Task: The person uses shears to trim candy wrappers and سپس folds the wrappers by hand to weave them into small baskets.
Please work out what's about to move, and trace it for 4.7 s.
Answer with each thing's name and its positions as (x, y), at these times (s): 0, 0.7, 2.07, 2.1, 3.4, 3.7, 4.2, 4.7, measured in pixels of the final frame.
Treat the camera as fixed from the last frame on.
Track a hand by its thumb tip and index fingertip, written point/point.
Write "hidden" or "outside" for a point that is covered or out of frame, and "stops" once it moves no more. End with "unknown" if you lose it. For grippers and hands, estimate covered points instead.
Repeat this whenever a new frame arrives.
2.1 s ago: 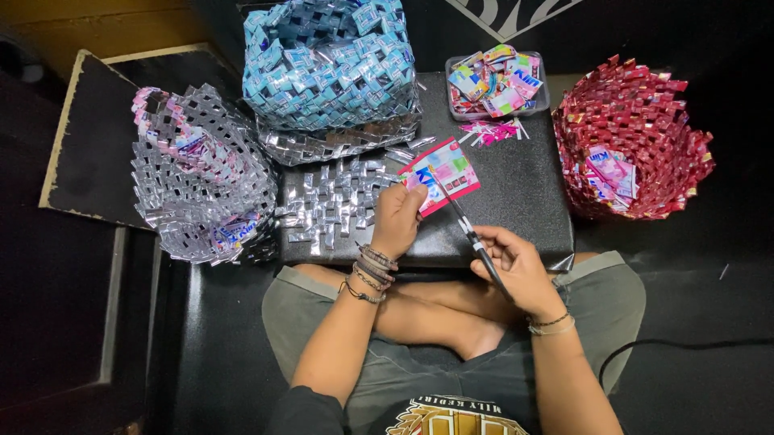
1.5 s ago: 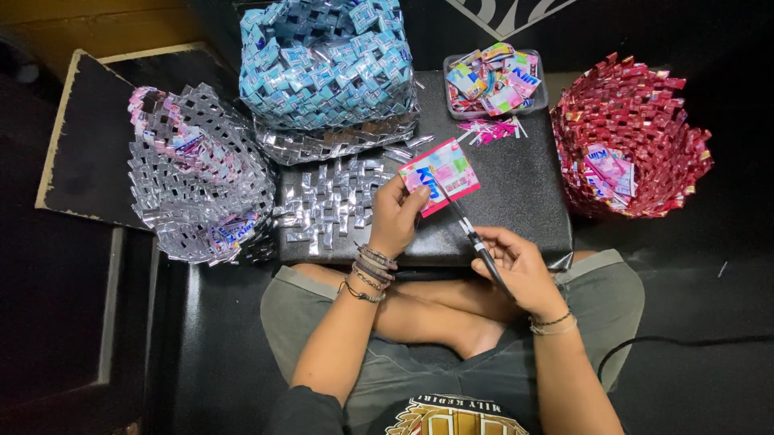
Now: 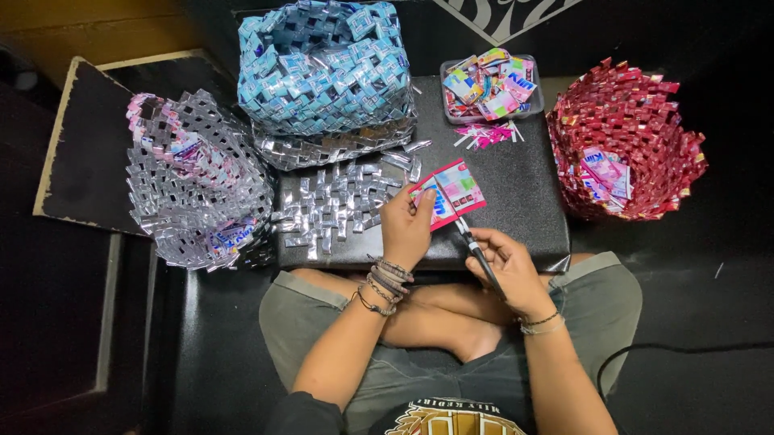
black-handled shears: (467, 233) (468, 234) (499, 196) stops
pink Klin wrapper with silver lining: (444, 196) (445, 199) (418, 196) (419, 197) (425, 226) (437, 199) (448, 191) (427, 194)
left hand: (432, 190)/(435, 203) (434, 194)/(438, 202) (415, 184)/(416, 190) (416, 183)/(416, 192) (351, 169)/(389, 161) (377, 177)/(403, 172) (432, 190)/(431, 191) (429, 192)/(433, 199)
right hand: (468, 261)/(468, 234) (465, 259)/(468, 229) (500, 228)/(513, 206) (496, 226)/(509, 204) (440, 218)/(430, 222) (449, 205)/(445, 210) (455, 200)/(453, 205) (435, 216)/(429, 215)

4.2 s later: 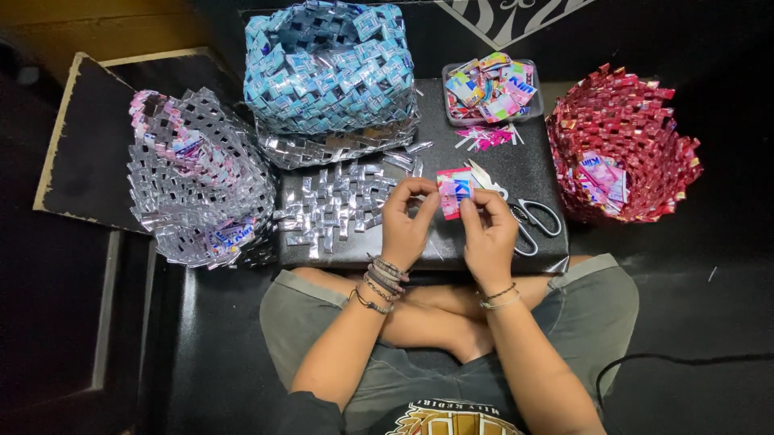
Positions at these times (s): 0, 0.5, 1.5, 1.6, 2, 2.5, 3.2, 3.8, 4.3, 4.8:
black-handled shears: (505, 198) (505, 198) (508, 201) (504, 201) (490, 226) (480, 243) (479, 242) (480, 243) (484, 239) (499, 216)
pink Klin wrapper with silver lining: (455, 192) (434, 195) (424, 202) (425, 204) (433, 217) (429, 222) (430, 224) (436, 227) (434, 224) (427, 203)
left hand: (439, 191)/(438, 192) (436, 193)/(440, 200) (433, 204)/(430, 214) (435, 207)/(430, 217) (441, 221)/(440, 226) (435, 229)/(435, 229) (436, 231)/(436, 234) (442, 237)/(438, 242) (438, 231)/(438, 234) (431, 202)/(434, 209)
right hand: (461, 202)/(459, 206) (441, 217)/(435, 216) (519, 242)/(536, 200) (519, 244)/(530, 200) (489, 259)/(493, 219) (483, 285)/(483, 240) (481, 287)/(482, 247) (485, 282)/(481, 247) (488, 274)/(489, 240) (510, 245)/(512, 219)

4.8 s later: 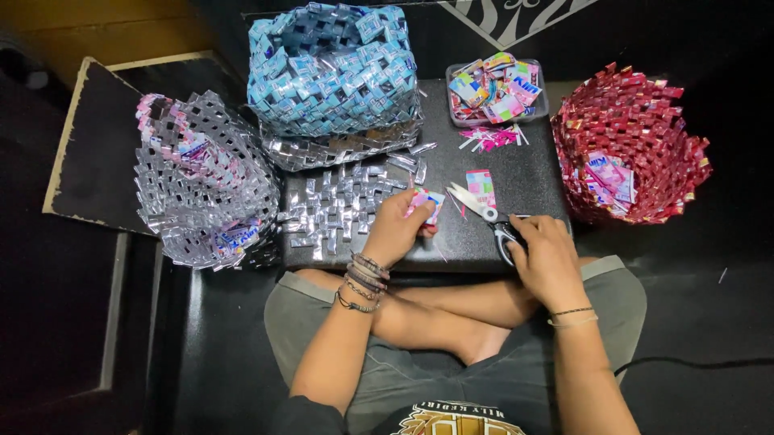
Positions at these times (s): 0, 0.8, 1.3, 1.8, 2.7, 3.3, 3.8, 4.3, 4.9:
black-handled shears: (495, 219) (508, 219) (508, 219) (508, 219) (508, 219) (508, 219) (490, 220) (480, 223) (476, 235)
pink Klin wrapper with silver lining: (426, 205) (449, 208) (456, 212) (470, 221) (463, 216) (451, 216) (418, 199) (420, 207) (427, 222)
left hand: (430, 205)/(433, 211) (444, 215)/(456, 228) (463, 217)/(455, 227) (466, 220)/(463, 231) (464, 225)/(465, 240) (459, 215)/(459, 215) (424, 200)/(428, 196) (425, 210)/(428, 207) (428, 229)/(435, 226)
right hand: (511, 247)/(512, 220) (471, 222)/(465, 210) (475, 222)/(474, 201) (485, 225)/(483, 211) (467, 229)/(465, 248) (473, 245)/(462, 235) (516, 242)/(511, 209) (493, 257)/(495, 217) (489, 276)/(484, 235)

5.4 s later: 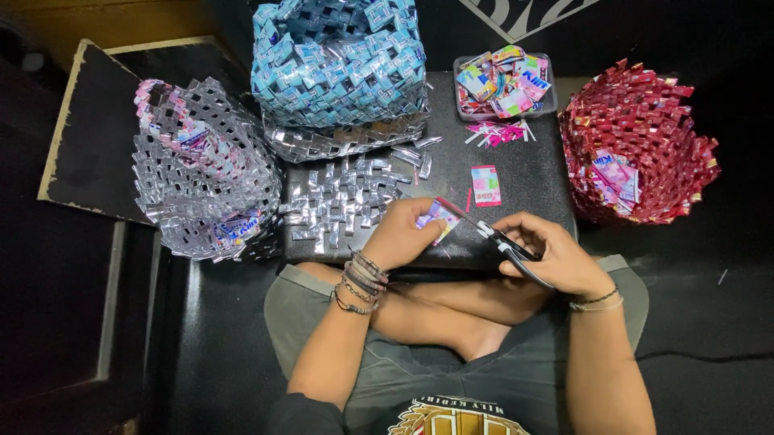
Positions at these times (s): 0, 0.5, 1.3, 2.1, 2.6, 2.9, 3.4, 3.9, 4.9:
black-handled shears: (490, 232) (490, 233) (491, 234) (500, 223) (509, 207) (524, 210) stops
pink Klin wrapper with silver lining: (439, 220) (439, 221) (440, 222) (441, 219) (429, 185) (458, 192) (478, 198) (460, 225) (472, 213)
left hand: (440, 226)/(442, 228) (439, 227)/(441, 229) (439, 227)/(444, 229) (439, 225)/(447, 223) (430, 194)/(442, 182) (442, 195)/(462, 206) (459, 220)/(467, 212) (466, 210)/(459, 201) (468, 207)/(468, 200)
right hand: (497, 274)/(492, 232) (500, 274)/(495, 233) (500, 272)/(495, 237) (502, 254)/(508, 219) (520, 236)/(524, 207) (488, 217)/(484, 195) (490, 209)/(485, 207) (448, 256)/(469, 236) (481, 215)/(478, 210)

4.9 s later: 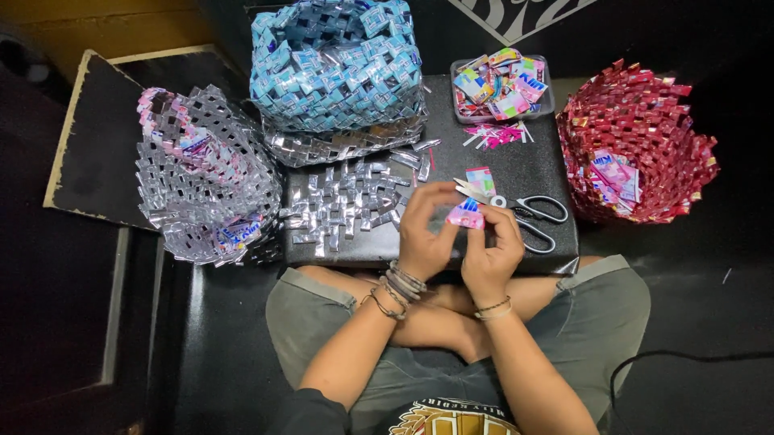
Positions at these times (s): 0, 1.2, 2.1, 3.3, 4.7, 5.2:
pink Klin wrapper with silver lining: (466, 214) (443, 216) (442, 204) (454, 210) (470, 206) (470, 206)
left hand: (461, 208)/(461, 202) (435, 202)/(435, 218) (421, 185)/(430, 193) (448, 205)/(447, 212) (469, 219)/(461, 221) (469, 219)/(463, 217)
right hand: (475, 216)/(471, 211) (462, 218)/(454, 193) (461, 211)/(457, 191) (464, 213)/(477, 183) (486, 212)/(489, 187) (494, 210)/(490, 177)

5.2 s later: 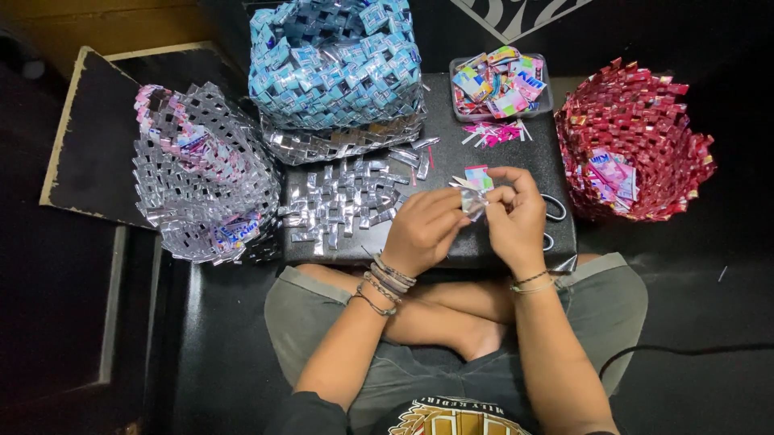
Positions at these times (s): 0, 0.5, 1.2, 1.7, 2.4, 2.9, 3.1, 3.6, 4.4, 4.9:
pink Klin wrapper with silver lining: (473, 203) (468, 199) (443, 201) (453, 188) (446, 209) (453, 187) (442, 185) (461, 193) (441, 186) (438, 191)
left hand: (473, 216)/(466, 214) (469, 211)/(460, 216) (431, 192)/(432, 204) (448, 197)/(441, 206) (437, 196)/(432, 210) (454, 197)/(443, 209) (436, 191)/(430, 204) (457, 206)/(448, 211) (431, 190)/(428, 205) (425, 188)/(426, 196)
right hand: (496, 207)/(492, 174) (478, 212)/(476, 176) (453, 214)/(458, 177) (472, 196)/(465, 167) (465, 209)/(457, 176) (467, 198)/(477, 163) (476, 200)/(481, 163) (475, 202)/(472, 170) (451, 207)/(460, 163) (450, 207)/(461, 160)

